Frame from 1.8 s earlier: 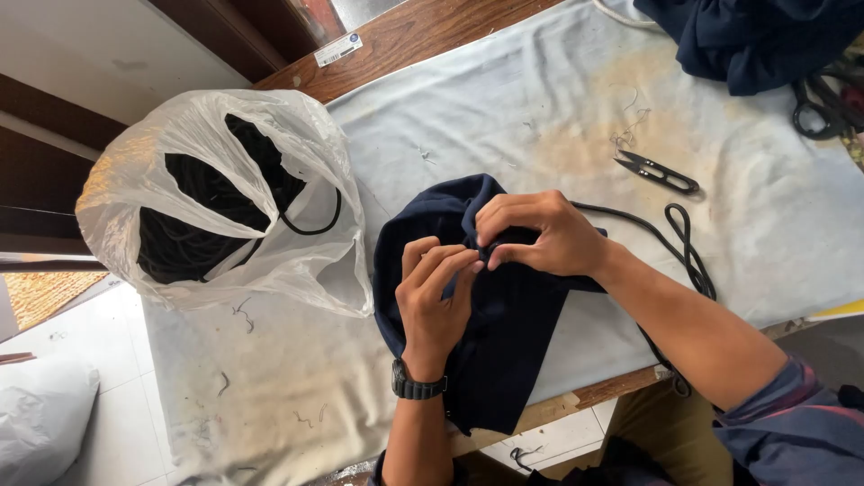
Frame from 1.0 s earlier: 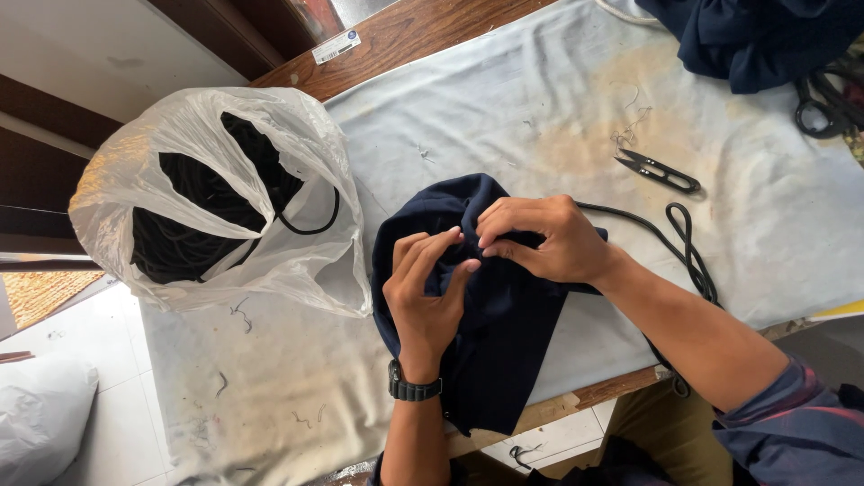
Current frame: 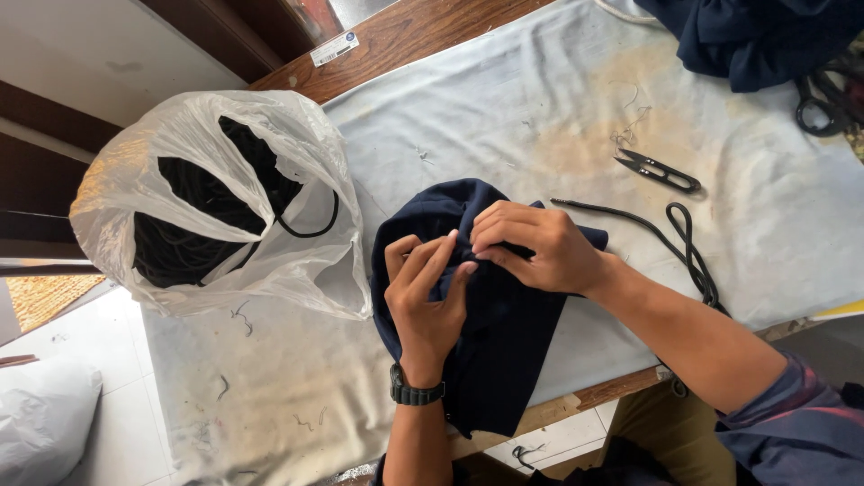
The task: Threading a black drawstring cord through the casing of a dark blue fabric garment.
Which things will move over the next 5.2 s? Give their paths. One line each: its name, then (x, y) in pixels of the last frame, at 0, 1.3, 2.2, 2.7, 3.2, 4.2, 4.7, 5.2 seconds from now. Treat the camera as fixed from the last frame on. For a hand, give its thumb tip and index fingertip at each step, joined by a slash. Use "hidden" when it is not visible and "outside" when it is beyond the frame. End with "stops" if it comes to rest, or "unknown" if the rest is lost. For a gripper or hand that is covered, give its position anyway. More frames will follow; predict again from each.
left hand: (469, 255)/(458, 230) (462, 263)/(467, 254) (466, 265)/(474, 254) (454, 256)/(454, 235) (467, 258)/(471, 247) (467, 256)/(470, 233) (475, 260)/(472, 234) (462, 258)/(467, 244)
right hand: (471, 247)/(473, 252) (475, 258)/(467, 240) (471, 262)/(459, 245) (479, 245)/(471, 249) (473, 251)/(468, 242) (486, 240)/(479, 246) (478, 239)/(469, 226) (478, 240)/(475, 244)

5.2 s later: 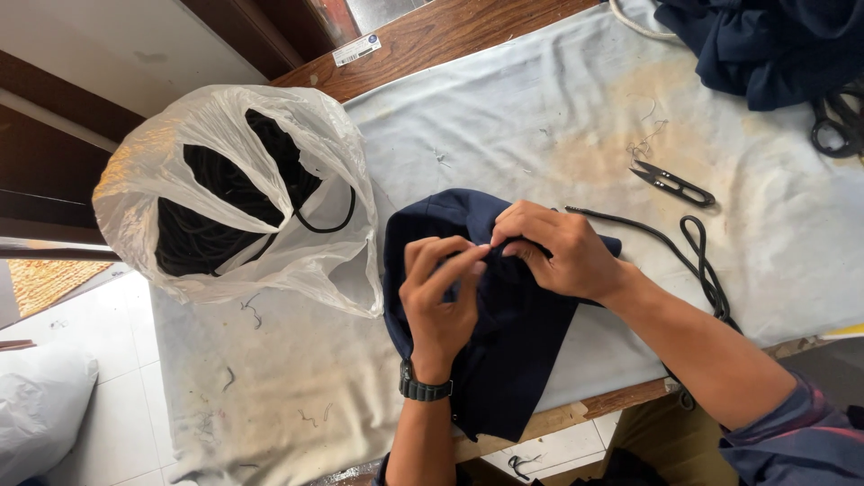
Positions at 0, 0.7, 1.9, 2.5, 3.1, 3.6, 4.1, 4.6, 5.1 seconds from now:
black drawstring cord: (703, 270) (702, 270) (699, 268) (694, 269) (696, 261) (657, 319) (662, 317) (698, 272) (697, 271)
left hand: (480, 258)/(486, 244) (482, 260)/(485, 240) (433, 258)/(431, 229) (492, 272)/(491, 266) (451, 252)/(452, 258) (403, 247)/(409, 251) (436, 244)/(436, 251) (483, 257)/(478, 253) (493, 263)/(490, 268)
right hand: (497, 241)/(493, 244) (490, 258)/(485, 263) (509, 266)/(499, 270) (504, 267)/(496, 266) (517, 250)/(514, 245) (578, 216)/(553, 211) (568, 204)/(537, 190) (492, 255)/(491, 251) (491, 268)/(498, 259)

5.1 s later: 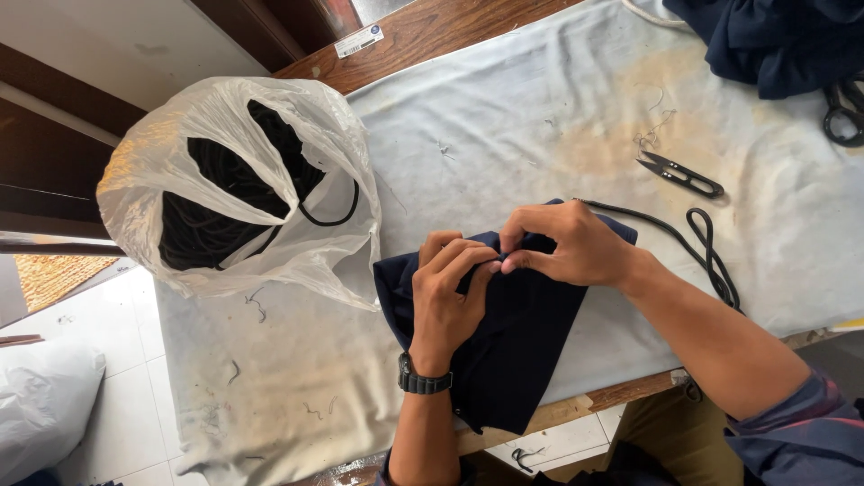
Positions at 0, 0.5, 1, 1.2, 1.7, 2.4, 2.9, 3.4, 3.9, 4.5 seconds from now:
dark blue fabric garment: (510, 321) (506, 321) (506, 321) (506, 319) (505, 319) (507, 321) (509, 321) (504, 312) (506, 303) (523, 292)
black drawstring cord: (709, 263) (712, 263) (710, 263) (709, 262) (708, 262) (710, 264) (711, 264) (658, 316) (681, 311) (680, 291)
left hand: (501, 256)/(497, 261) (471, 249)/(468, 256) (493, 258)/(487, 259) (487, 257)/(481, 247) (487, 254)/(483, 250) (486, 254)/(485, 256) (488, 262)/(483, 267) (416, 251)/(417, 256) (395, 248)/(394, 254) (431, 234)/(428, 237)
right hand: (498, 261)/(505, 252) (515, 238)/(516, 242) (497, 257)/(499, 257) (502, 244)/(498, 242) (502, 245)/(499, 248) (502, 249)/(500, 251) (497, 258)/(496, 258) (545, 227)/(537, 223) (594, 218)/(588, 221) (596, 192)/(584, 183)

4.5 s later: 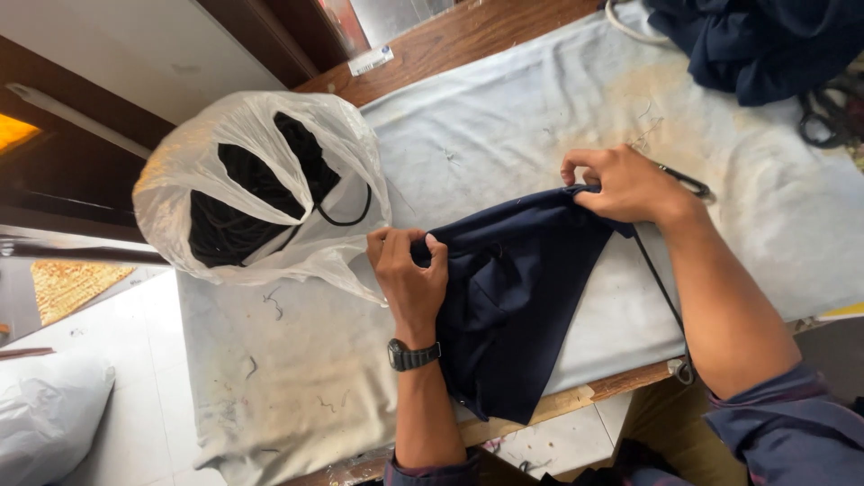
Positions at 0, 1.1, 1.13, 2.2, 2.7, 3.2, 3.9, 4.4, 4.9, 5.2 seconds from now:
dark blue fabric garment: (516, 292) (522, 312) (523, 310) (510, 301) (515, 303) (513, 298) (510, 296) (518, 300) stops
black drawstring cord: (661, 286) (755, 203) (758, 198) (742, 154) (750, 159) stops
left hand: (427, 239)/(424, 241) (478, 250)/(477, 249) (477, 250)/(477, 249) (432, 246)/(435, 248) (470, 246)/(471, 249) (464, 245)/(459, 249) (453, 250)/(420, 215) (470, 245)/(470, 246) (466, 247)/(467, 252) (477, 250)/(475, 252)
right hand: (582, 196)/(571, 188) (470, 254)/(462, 240) (469, 253)/(463, 240) (459, 238)/(460, 234) (494, 249)/(496, 231) (485, 231)/(491, 233) (502, 202)/(501, 209) (478, 246)/(479, 244) (484, 240)/(483, 235) (479, 246)/(481, 240)

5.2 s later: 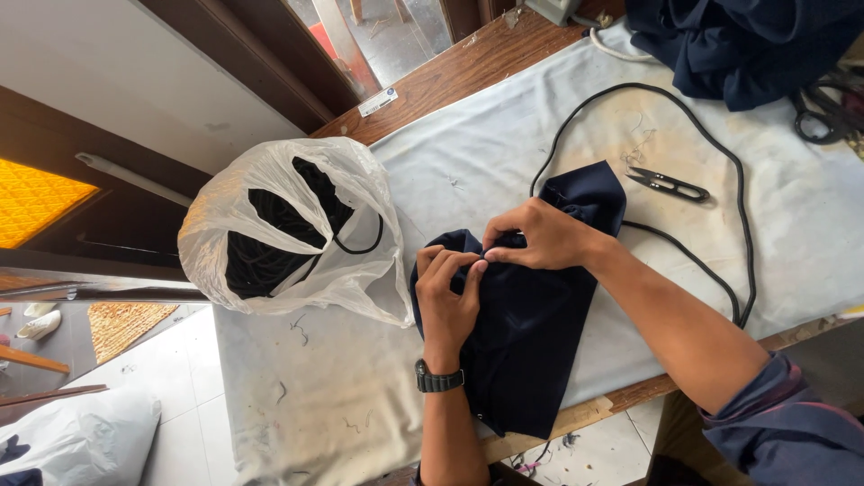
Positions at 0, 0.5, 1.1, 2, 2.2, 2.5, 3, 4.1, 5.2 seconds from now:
left hand: (482, 260)/(481, 261) (460, 257)/(460, 262) (487, 264)/(484, 268) (486, 264)/(483, 268) (472, 262)/(473, 267) (438, 260)/(440, 264) (490, 259)/(488, 257) (486, 261)/(486, 264) (485, 258)/(478, 246)
right hand: (485, 257)/(488, 251) (517, 220)/(532, 213) (506, 230)/(504, 219) (494, 259)/(489, 266) (500, 253)/(498, 254) (540, 219)/(549, 222) (504, 264)/(496, 265) (486, 261)/(475, 249) (491, 257)/(479, 240)

